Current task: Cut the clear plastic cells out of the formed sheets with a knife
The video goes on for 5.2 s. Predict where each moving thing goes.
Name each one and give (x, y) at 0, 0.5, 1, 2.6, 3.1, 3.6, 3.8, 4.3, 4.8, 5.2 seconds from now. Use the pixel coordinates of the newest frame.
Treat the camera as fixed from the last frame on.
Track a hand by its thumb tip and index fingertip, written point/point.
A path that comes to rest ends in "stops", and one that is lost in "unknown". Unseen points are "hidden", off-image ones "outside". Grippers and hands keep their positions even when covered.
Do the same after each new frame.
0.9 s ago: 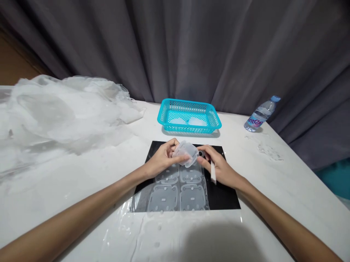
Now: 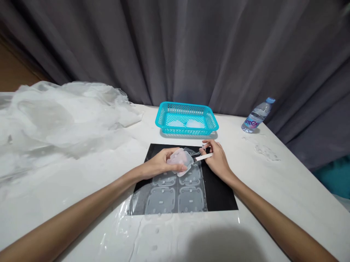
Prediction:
clear plastic cell: (182, 161) (182, 163) (183, 160) (190, 117) (182, 119) (172, 117) (168, 113) (160, 103) (181, 168) (181, 179)
white-handled knife: (203, 157) (208, 174) (201, 165) (195, 169) (195, 169) (195, 170) (196, 169) (196, 169) (209, 191) (212, 200)
left hand: (187, 169)/(180, 164) (189, 166)/(185, 165) (188, 158)/(186, 160) (192, 111)/(192, 110) (186, 116)/(185, 115) (176, 110)/(175, 106) (173, 108)/(168, 107) (167, 102)/(156, 101) (180, 162)/(172, 163) (179, 174)/(169, 173)
right hand: (202, 148)/(202, 143) (196, 160)/(196, 165) (198, 152)/(196, 156) (192, 155)/(191, 157) (192, 155)/(192, 157) (192, 156)/(192, 158) (192, 156)/(192, 158) (192, 154)/(193, 158) (192, 168)/(191, 170) (192, 176)/(191, 178)

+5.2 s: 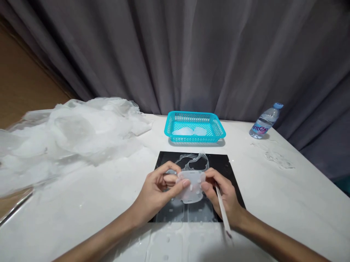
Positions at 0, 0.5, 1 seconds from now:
white-handled knife: (223, 209) (228, 218) (240, 206)
left hand: (190, 182)/(180, 181) (191, 184)/(184, 183) (187, 173)/(183, 177)
right hand: (202, 184)/(201, 186) (205, 184)/(205, 192) (211, 175)/(206, 192)

